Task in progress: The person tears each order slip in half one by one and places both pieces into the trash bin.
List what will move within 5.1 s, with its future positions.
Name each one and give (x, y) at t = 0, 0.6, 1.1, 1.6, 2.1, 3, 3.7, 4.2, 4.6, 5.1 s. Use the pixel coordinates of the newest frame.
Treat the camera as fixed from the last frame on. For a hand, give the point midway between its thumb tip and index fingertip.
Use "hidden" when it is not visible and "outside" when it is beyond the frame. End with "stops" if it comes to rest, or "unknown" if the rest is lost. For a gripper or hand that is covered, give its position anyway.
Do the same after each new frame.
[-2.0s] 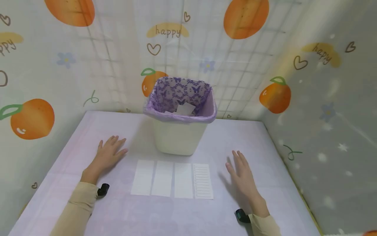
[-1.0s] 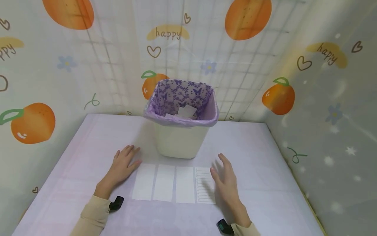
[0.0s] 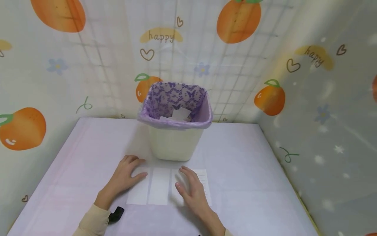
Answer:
white paper order slip: (139, 187) (139, 187) (140, 189) (140, 191) (140, 189) (146, 186) (153, 186) (162, 188) (166, 191) (165, 192)
left hand: (159, 165) (161, 172) (162, 174) (159, 178) (158, 175) (161, 172) (163, 173) (167, 182) (169, 187) (173, 183)
right hand: (190, 174) (171, 187) (172, 187) (175, 185) (175, 185) (174, 187) (180, 186) (189, 180) stops

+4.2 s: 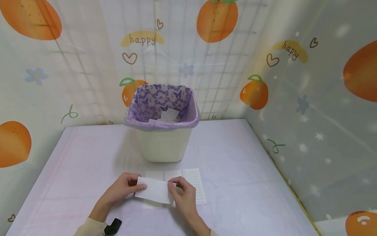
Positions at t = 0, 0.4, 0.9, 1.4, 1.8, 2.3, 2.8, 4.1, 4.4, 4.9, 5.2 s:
white paper order slip: (155, 190) (159, 192) (158, 194) (160, 197) (163, 199) (165, 196) (168, 185) (168, 150) (168, 139) (169, 125) (167, 115)
left hand: (160, 183) (162, 188) (166, 184) (171, 186) (175, 186) (178, 182) (181, 172) (182, 138) (182, 128) (181, 114) (179, 104)
right hand: (181, 180) (182, 179) (182, 179) (178, 183) (178, 185) (181, 183) (183, 173) (185, 138) (186, 128) (185, 113) (182, 104)

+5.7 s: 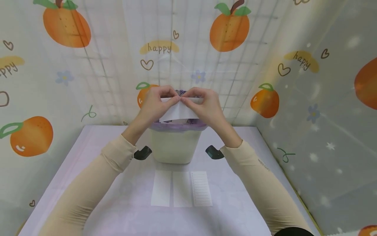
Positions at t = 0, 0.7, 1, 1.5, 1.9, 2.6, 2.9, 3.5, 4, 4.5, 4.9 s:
white paper order slip: (180, 109) (178, 102) (179, 100) (181, 100) (183, 98) (182, 100) (182, 101) hidden hidden hidden hidden
left hand: (191, 100) (190, 92) (191, 89) (193, 92) (194, 98) (190, 97) (188, 98) (184, 96) (177, 91) (157, 96) (148, 102)
right hand: (194, 99) (193, 94) (194, 91) (196, 89) (199, 86) (204, 84) (204, 88) (216, 95) (236, 100) (247, 110) (248, 118)

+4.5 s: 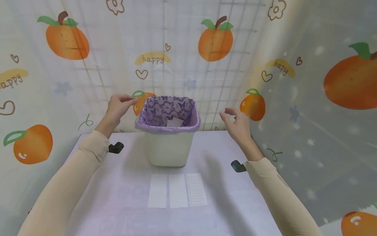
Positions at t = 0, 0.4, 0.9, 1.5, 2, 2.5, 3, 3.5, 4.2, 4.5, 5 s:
left hand: (151, 101) (143, 107) (144, 117) (147, 127) (150, 136) (154, 145) (156, 154) (155, 157) (161, 161) (165, 164) (172, 169)
right hand: (233, 111) (235, 119) (234, 129) (230, 140) (227, 150) (223, 157) (220, 163) (220, 165) (220, 165) (218, 165) (205, 171)

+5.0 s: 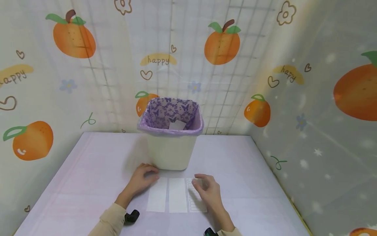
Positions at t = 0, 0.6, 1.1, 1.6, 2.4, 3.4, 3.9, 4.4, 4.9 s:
white paper order slip: (157, 194) (157, 194) (157, 194) (158, 194) (158, 193) (158, 190) (158, 187) (162, 186) (167, 188)
left hand: (172, 172) (174, 177) (174, 181) (173, 182) (172, 179) (173, 177) (171, 174) (172, 175) (175, 183)
right hand: (206, 176) (198, 181) (199, 182) (199, 184) (198, 185) (189, 179) (178, 180) (182, 179) (186, 176)

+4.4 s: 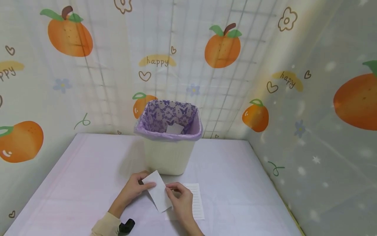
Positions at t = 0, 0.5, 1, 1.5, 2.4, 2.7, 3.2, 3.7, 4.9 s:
white paper order slip: (158, 191) (163, 193) (162, 198) (162, 200) (163, 200) (163, 198) (168, 189) (174, 177) (177, 146)
left hand: (169, 180) (172, 188) (174, 187) (176, 188) (178, 187) (178, 184) (182, 175) (188, 164) (191, 133)
right hand: (179, 184) (183, 181) (179, 184) (178, 187) (178, 187) (180, 185) (184, 176) (190, 164) (194, 134)

